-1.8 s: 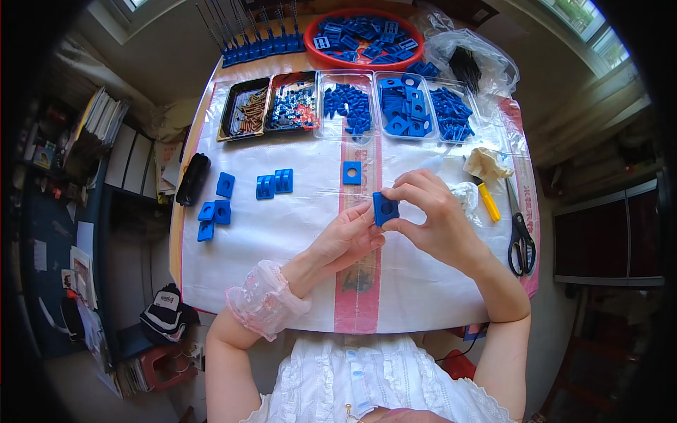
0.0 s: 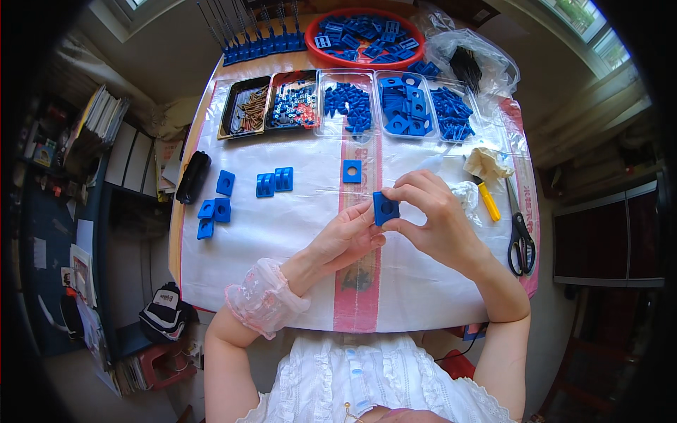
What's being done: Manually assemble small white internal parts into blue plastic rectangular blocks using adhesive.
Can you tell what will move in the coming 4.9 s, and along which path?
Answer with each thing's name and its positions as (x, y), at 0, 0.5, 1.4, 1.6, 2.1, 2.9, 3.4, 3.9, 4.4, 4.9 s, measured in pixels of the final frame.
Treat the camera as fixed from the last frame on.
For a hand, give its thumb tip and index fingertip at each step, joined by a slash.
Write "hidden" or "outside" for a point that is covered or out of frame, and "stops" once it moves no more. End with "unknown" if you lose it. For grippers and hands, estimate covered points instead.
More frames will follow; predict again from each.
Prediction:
left hand: (373, 210)/(390, 203) (372, 209)/(390, 203) (372, 201)/(381, 192) (369, 197)/(378, 193) (374, 206)/(379, 198) (376, 207)/(384, 199) (381, 211)/(389, 200) (382, 213)/(389, 204) (384, 215)/(391, 204) (385, 218)/(392, 204)

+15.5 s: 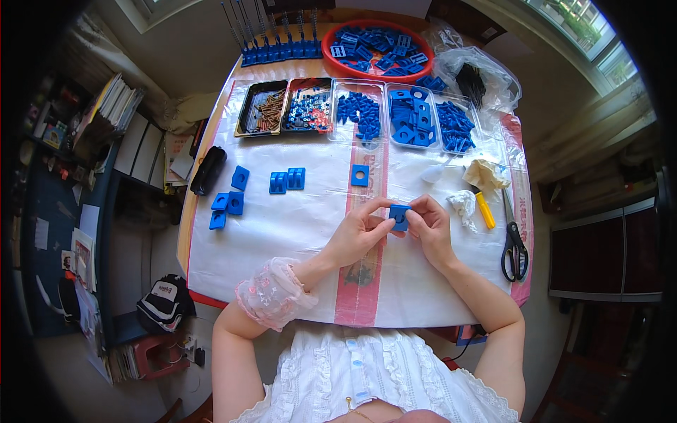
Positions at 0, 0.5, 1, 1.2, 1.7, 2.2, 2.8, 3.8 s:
left hand: (393, 224)/(399, 208) (394, 223)/(399, 209) (395, 223)/(399, 208) (393, 223)/(399, 209) (391, 215)/(399, 211) (391, 214)/(399, 211) (388, 210)/(392, 203) (316, 196)/(295, 167)

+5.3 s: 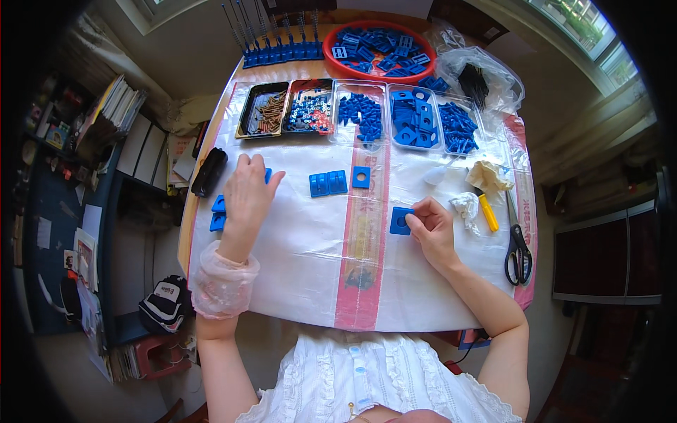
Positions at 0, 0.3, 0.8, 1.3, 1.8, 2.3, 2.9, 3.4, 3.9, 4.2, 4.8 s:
blue ribbed plastic block: (264, 176) (261, 178) (298, 174) (303, 170) stops
blue ribbed plastic block: (235, 205) (235, 205) (235, 205) (235, 205) (241, 201) (275, 201) (270, 184) (281, 176) (285, 170) stops
left hand: (269, 172)/(256, 170) (256, 175)/(246, 167) (289, 165)/(290, 157) (224, 195)/(218, 182) (246, 206)/(232, 193) (279, 208)/(267, 182) (274, 196)/(269, 173) (290, 189)/(294, 158) (283, 176)/(284, 147) (199, 190)/(193, 200) (231, 199)/(217, 202)

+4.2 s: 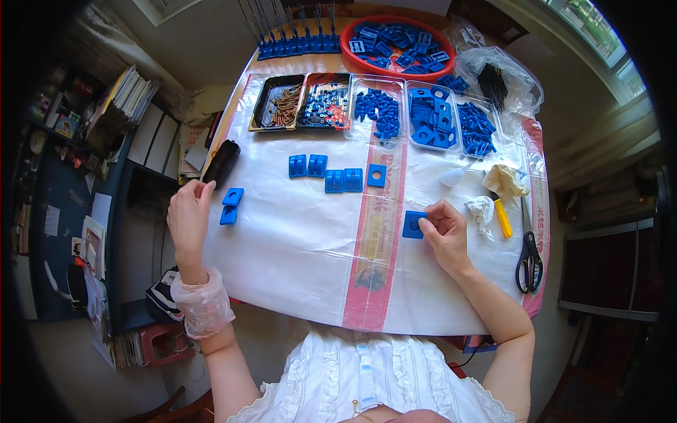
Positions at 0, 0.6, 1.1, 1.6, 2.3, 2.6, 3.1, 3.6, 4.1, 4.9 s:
blue ribbed plastic block: (233, 197) (240, 192) (259, 201) (279, 168) (284, 165) stops
blue ribbed plastic block: (228, 215) (228, 215) (228, 215) (228, 215) (228, 215) (236, 209) (262, 207) (259, 174) (270, 163) (270, 163)
left hand: (211, 182)/(204, 192) (243, 192)/(229, 194) (248, 210)/(247, 189) (277, 179)/(278, 159) (216, 208)/(209, 214) (239, 212)/(222, 220) (263, 222)/(257, 194) (263, 185)/(261, 163) (266, 175)/(267, 150) (407, 221)/(414, 210)

